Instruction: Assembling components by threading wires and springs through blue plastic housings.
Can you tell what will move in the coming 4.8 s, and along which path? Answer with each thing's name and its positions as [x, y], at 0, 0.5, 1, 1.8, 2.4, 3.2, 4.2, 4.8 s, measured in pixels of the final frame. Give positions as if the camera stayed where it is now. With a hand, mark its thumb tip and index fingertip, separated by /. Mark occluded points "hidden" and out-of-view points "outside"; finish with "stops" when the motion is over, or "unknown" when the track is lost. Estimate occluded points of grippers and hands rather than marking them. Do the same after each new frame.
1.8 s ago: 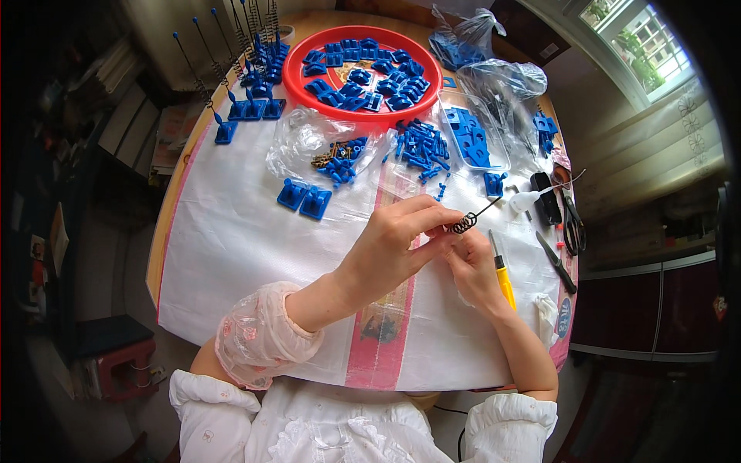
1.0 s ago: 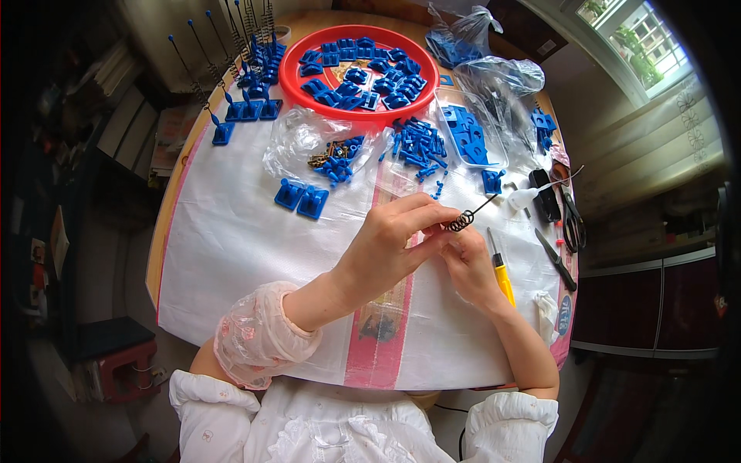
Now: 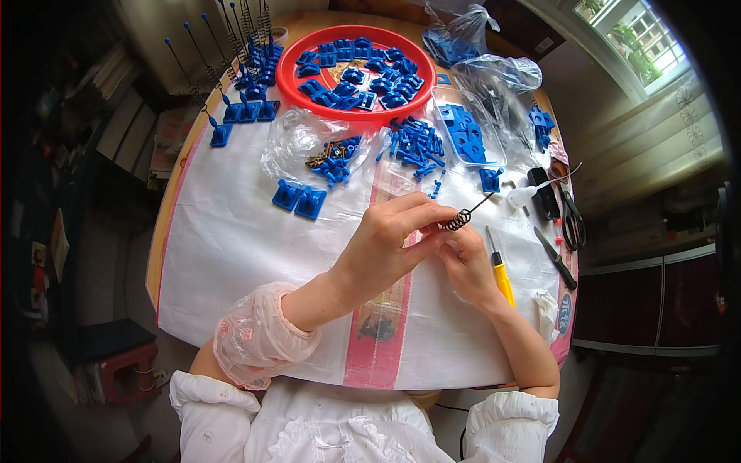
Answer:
crumpled white tissue: [454, 248] [454, 247] [450, 247] [451, 256] [448, 268] [450, 275] stops
right hand: [434, 244]/[421, 226] [436, 247]/[425, 227] [433, 249]/[429, 234] [432, 252]/[433, 245] [429, 262]/[434, 254] [435, 269]/[433, 257] [431, 267]/[427, 249] [430, 266]/[427, 249]

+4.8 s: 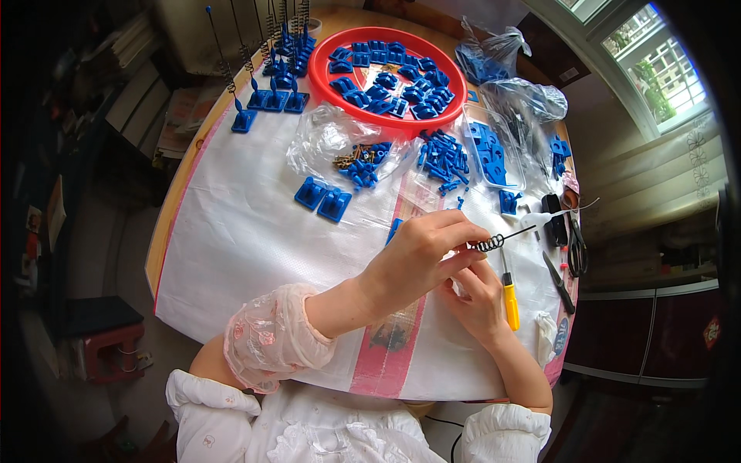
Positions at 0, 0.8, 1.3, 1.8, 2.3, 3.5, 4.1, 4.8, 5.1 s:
black spring wire with blue tip: [490, 243] [488, 242] [485, 241] [482, 239] [481, 241] [474, 237] stops
crumpled white tissue: [459, 288] [480, 280] [483, 280] [491, 288] hidden [495, 276] [637, 305] [571, 274] [572, 281]
right hand: [444, 280]/[445, 264] [453, 264]/[454, 256] [448, 265]/[448, 258] [456, 260]/[451, 244] [452, 267]/[446, 236] [449, 263]/[448, 254] [576, 266]/[581, 258] [529, 258]/[538, 244] [561, 336]/[570, 325]

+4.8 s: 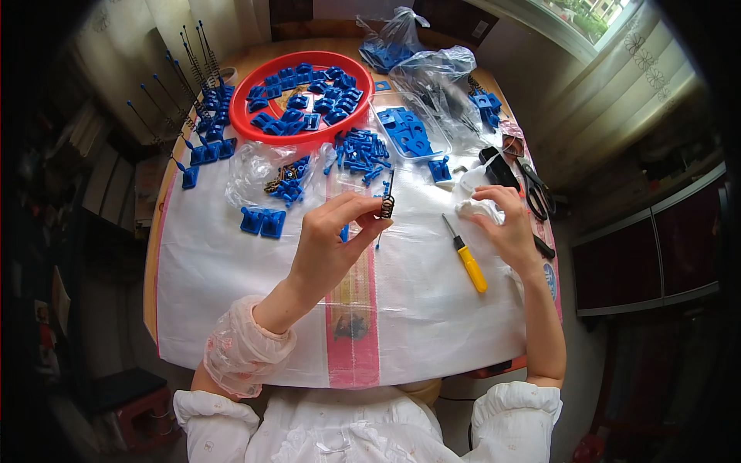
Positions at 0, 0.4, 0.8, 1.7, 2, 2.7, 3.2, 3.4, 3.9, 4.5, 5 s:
black spring wire with blue tip: [387, 207] [387, 210] [392, 211] [391, 209] [396, 212] [395, 212] [461, 193] [469, 205] [460, 225] [450, 218] [442, 279]
small folded white tissue: [522, 285] [522, 285] [533, 253] [520, 244] stops
right hand: [475, 215]/[479, 199] [542, 281]/[548, 268] [535, 260]/[540, 252] [401, 231]/[398, 221] [398, 232]/[395, 222] [387, 239]/[387, 228] [427, 212]/[424, 212] [434, 217]/[430, 217] [420, 238]/[416, 236] [421, 231]/[417, 228] [400, 268]/[401, 264]

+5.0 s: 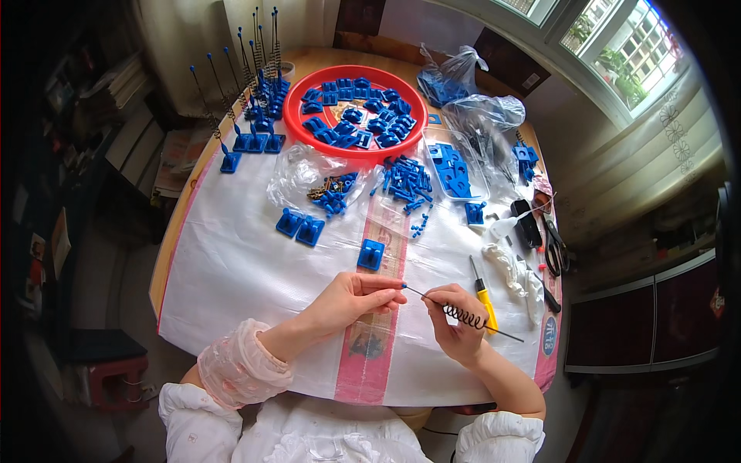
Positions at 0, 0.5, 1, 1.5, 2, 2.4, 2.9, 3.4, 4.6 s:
black spring wire with blue tip: [463, 316] [463, 299] [457, 284] [458, 258] [452, 259] [438, 279] [442, 280] [444, 286] [454, 339]
left hand: [395, 293]/[405, 285] [395, 298]/[406, 293] [391, 291]/[405, 292] [388, 289]/[405, 299] [386, 289]/[405, 299] [385, 290]/[404, 299] [390, 290]/[405, 300] [389, 292]/[406, 302] [388, 290]/[404, 285]
right hand: [428, 299]/[431, 296] [426, 298]/[432, 301] [424, 290]/[431, 291] [424, 275]/[432, 282] [420, 276]/[430, 286] [413, 287]/[426, 296] [414, 289]/[424, 294] [417, 290]/[427, 299] [416, 306]/[429, 309]

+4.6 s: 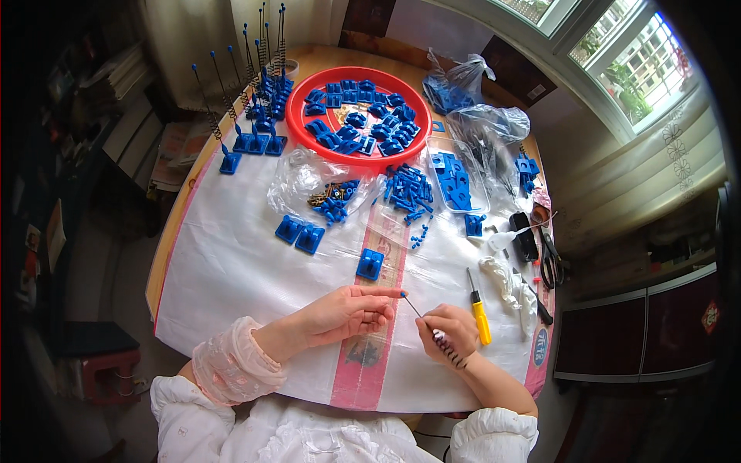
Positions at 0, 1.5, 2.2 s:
black spring wire with blue tip: [449, 350] [477, 321] [477, 330]
right hand: [413, 317]/[426, 320] [431, 309]/[442, 309] [428, 314]/[440, 315]

